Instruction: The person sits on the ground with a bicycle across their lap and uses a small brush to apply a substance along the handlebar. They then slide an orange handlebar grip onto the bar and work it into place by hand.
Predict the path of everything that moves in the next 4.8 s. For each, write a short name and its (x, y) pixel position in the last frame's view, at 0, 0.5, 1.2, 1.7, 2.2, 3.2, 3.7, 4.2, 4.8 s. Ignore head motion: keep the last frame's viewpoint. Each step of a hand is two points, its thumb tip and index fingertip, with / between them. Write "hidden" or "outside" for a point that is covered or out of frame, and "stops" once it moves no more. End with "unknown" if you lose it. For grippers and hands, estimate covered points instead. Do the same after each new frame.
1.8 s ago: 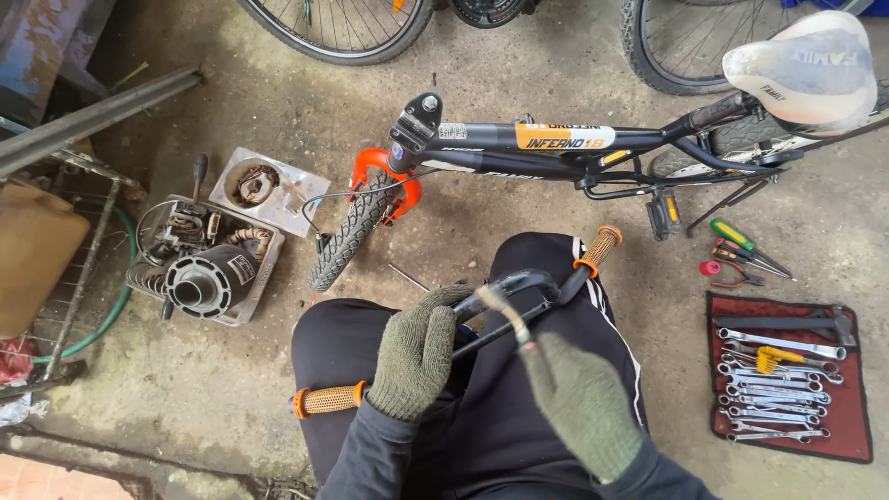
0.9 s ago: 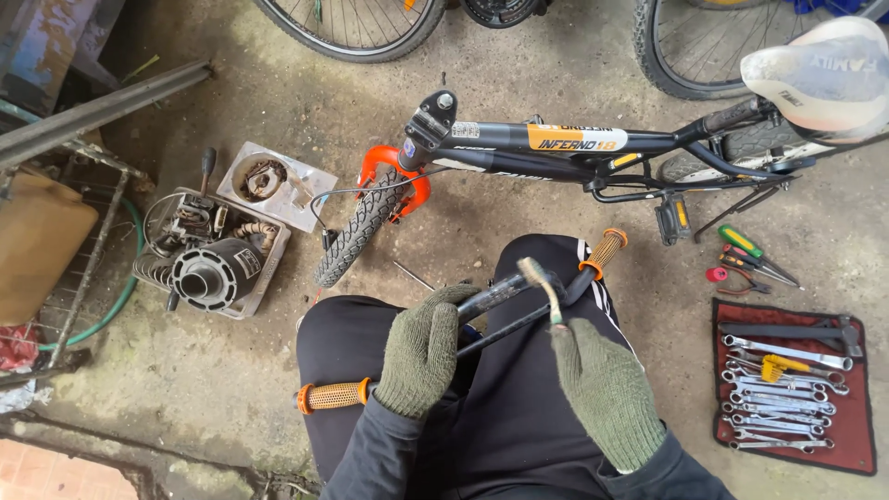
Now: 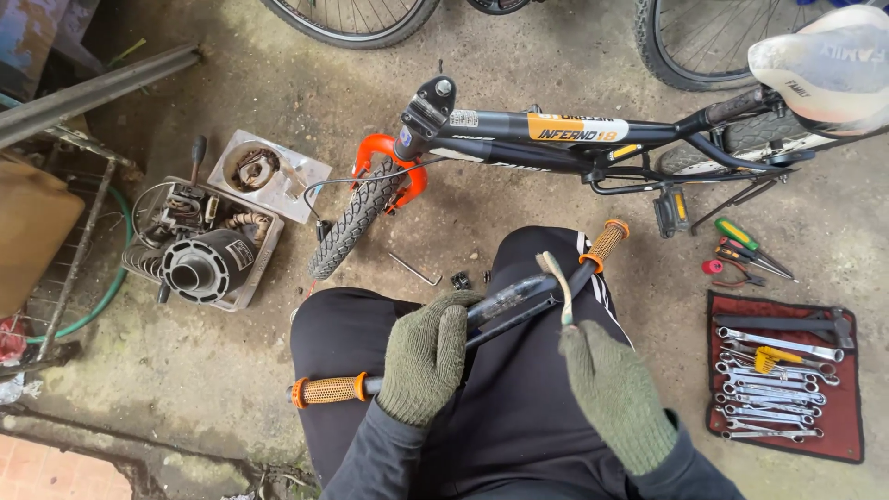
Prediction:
toothbrush: (567, 294) (563, 309) (560, 297) (546, 297) (513, 317) (591, 318) (590, 350) (590, 350) (595, 335)
left hand: (457, 313)/(478, 301) (450, 301)/(470, 289) (455, 303)/(473, 290) (454, 294)/(472, 285) (457, 289)/(471, 283) (571, 413)/(558, 362) (555, 429)/(556, 376) (544, 436)/(554, 379) (535, 383)/(507, 317)
right hand: (568, 338)/(571, 351) (564, 350)/(572, 361) (556, 334)/(560, 346) (545, 337)/(552, 346) (527, 340)/(540, 353) (613, 346)/(618, 348) (616, 366)/(629, 371) (614, 369)/(629, 371) (619, 356)/(634, 355)

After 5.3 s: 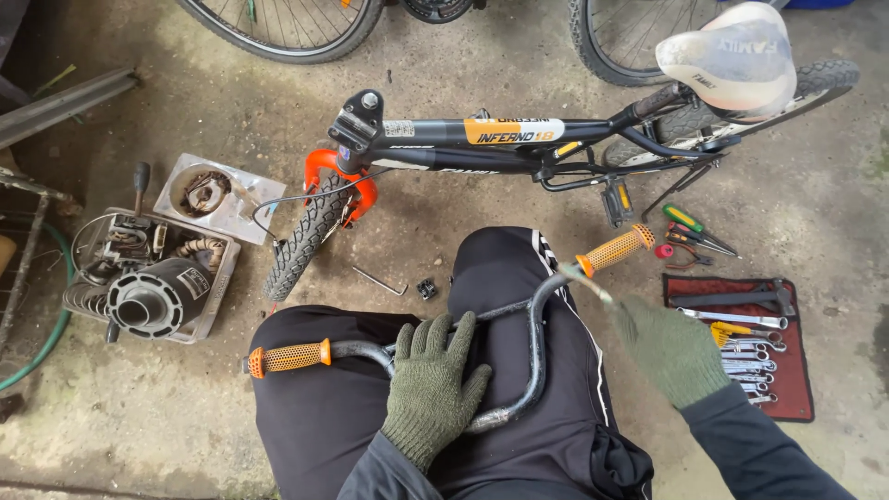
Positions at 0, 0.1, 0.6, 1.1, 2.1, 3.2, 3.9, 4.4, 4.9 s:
toothbrush: (596, 289) (589, 297) (570, 324) (578, 300) (566, 332) (576, 348) (570, 334) (556, 387) (542, 274)
left hand: (485, 372)/(467, 314) (485, 371)/(467, 314) (484, 371)/(466, 313) (486, 374)/(468, 316) (486, 373)/(469, 316) (485, 367)/(471, 310) (416, 346)/(399, 316) (404, 358)/(385, 333) (414, 363)/(388, 352)
right hand: (618, 326)/(634, 322) (609, 330)/(630, 334) (596, 353)/(606, 349) (598, 331)/(623, 336) (596, 352)/(603, 343) (597, 358)/(611, 361) (591, 357)/(612, 357) (584, 396)/(605, 397) (534, 319)/(554, 318)

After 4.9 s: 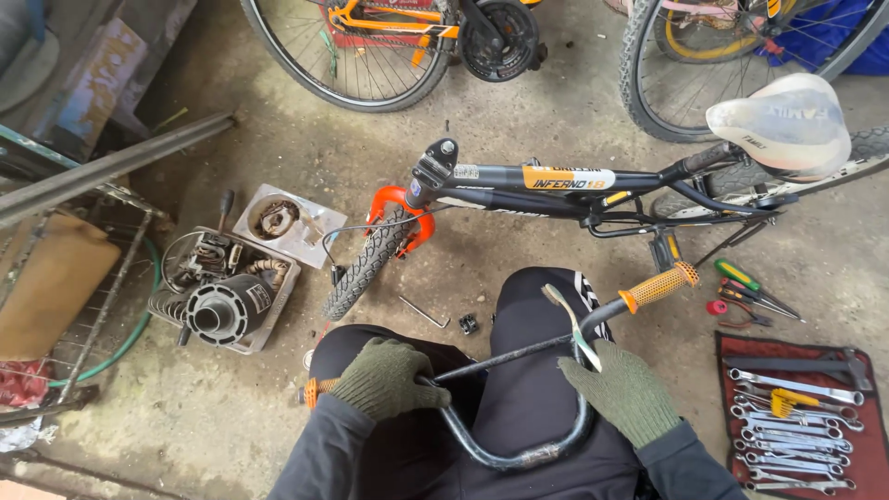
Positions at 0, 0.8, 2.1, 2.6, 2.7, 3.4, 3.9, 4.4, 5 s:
black handlebar with orange grips: (501, 360) (468, 321) (459, 328) (458, 332) (458, 333) (464, 332) (461, 330) (466, 338) (458, 317)
toothbrush: (574, 324) (547, 270) (483, 338) (520, 313) (561, 290) (541, 312) (561, 304) (547, 299) (529, 260)
left hand: (445, 401)/(420, 388) (400, 366)/(391, 358) (412, 361)/(403, 354) (413, 375)/(408, 360) (412, 380)/(407, 363) (411, 383)/(407, 358) (398, 394)/(387, 368) (383, 400)/(384, 381) (374, 381)/(356, 381)
right hand: (565, 369)/(585, 370) (522, 297)/(530, 286) (509, 361)/(522, 368) (544, 340)/(552, 346) (577, 323)/(582, 325) (555, 344)/(561, 352) (577, 337)/(583, 338) (551, 324)/(569, 290) (539, 293)/(553, 269)

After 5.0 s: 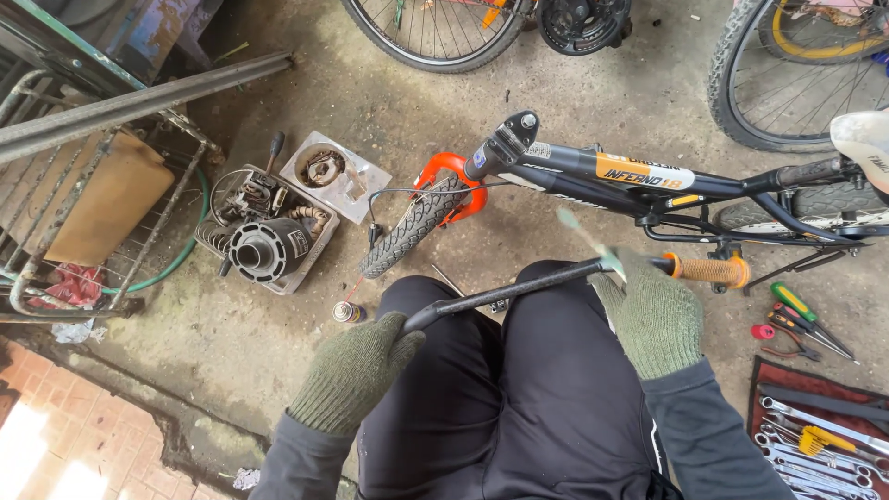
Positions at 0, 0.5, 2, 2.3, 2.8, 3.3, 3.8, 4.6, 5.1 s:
black handlebar with orange grips: (511, 292) (495, 276) (503, 289) (506, 295) (503, 301) stops
toothbrush: (596, 244) (452, 321) (526, 307) (514, 316) (560, 312) (578, 310) (583, 309) (485, 335) (485, 335)
left hand: (418, 342)/(398, 338) (416, 332)/(395, 315) (418, 339)/(398, 321) (421, 343)/(398, 325) stops
right hand: (601, 280)/(621, 257) (469, 350)/(487, 355) (531, 340)/(549, 348) (546, 346)/(563, 357) (564, 344)/(581, 364) (580, 341)/(593, 364) (584, 338)/(596, 366) (504, 364)/(523, 377) (527, 357)/(547, 380)

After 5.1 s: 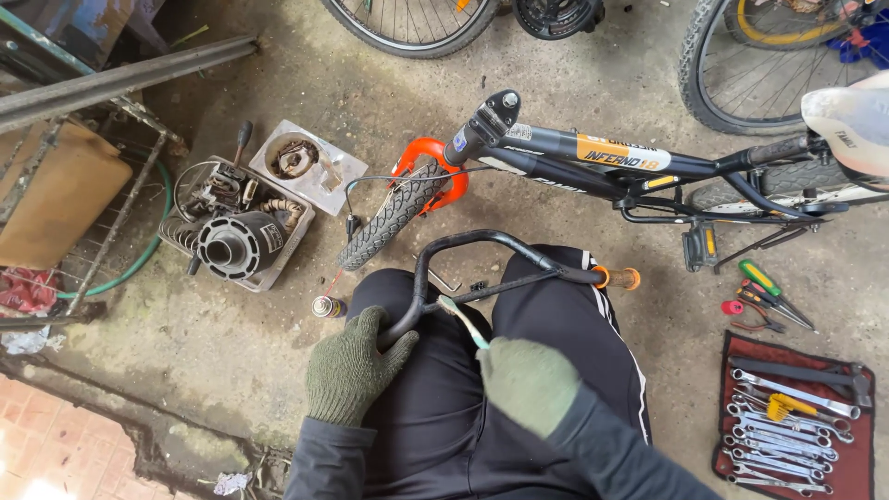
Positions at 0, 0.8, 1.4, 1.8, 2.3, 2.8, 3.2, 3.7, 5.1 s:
black handlebar with orange grips: (489, 292) (479, 309) (492, 316) (495, 317) (499, 320) (505, 323) (501, 318) (505, 317) (512, 310)
toothbrush: (469, 325) (533, 234) (542, 253) (563, 283) (589, 305) (553, 331) (583, 314) (603, 298) (626, 264)
left hand: (411, 339)/(376, 318) (409, 359)/(381, 335) (445, 336)/(435, 313) (467, 330)/(464, 303) (472, 338)/(468, 320) (533, 321)/(519, 293) (545, 297)/(531, 288) (548, 299)/(531, 281) (550, 294)/(528, 278)
right hand: (512, 345)/(531, 367) (528, 254)/(547, 254) (549, 295)/(552, 280) (567, 330)/(569, 313) (585, 353)/(584, 346) (563, 371)/(563, 360) (581, 361)/(576, 350) (616, 340)/(623, 330) (618, 302)/(629, 297)

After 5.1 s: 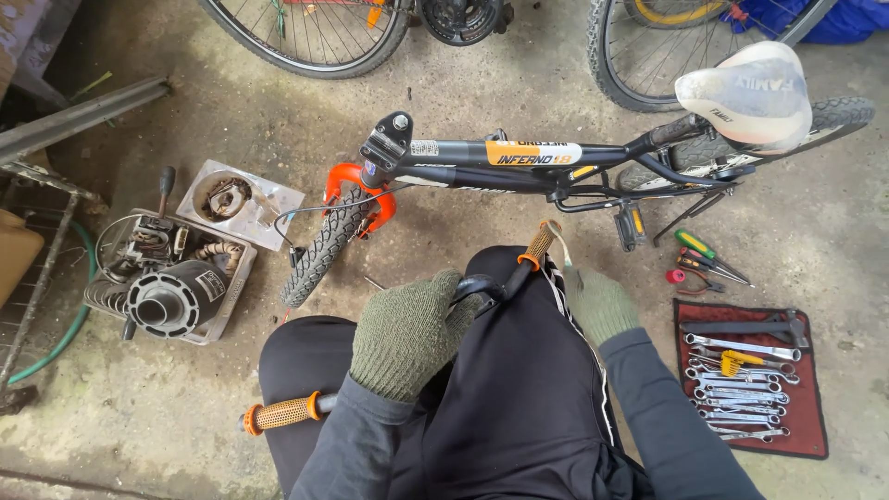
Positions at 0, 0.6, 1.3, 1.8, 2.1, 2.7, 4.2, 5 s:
toothbrush: (565, 253) (524, 316) (520, 314) (491, 296) (497, 290) (433, 324) (469, 298) (439, 347)
left hand: (475, 304)/(454, 291) (460, 294)/(444, 285) (450, 298)/(440, 287) (399, 308)/(407, 307) (390, 311)/(413, 299) (401, 321)/(402, 276) (397, 358)/(394, 327) (398, 360)/(400, 332)
right hand: (563, 291)/(574, 284) (529, 346)/(532, 384) (524, 344)/(528, 370) (494, 345)/(504, 365) (497, 328)/(514, 342) (455, 357)/(471, 367) (479, 340)/(488, 342) (450, 375)/(461, 370)

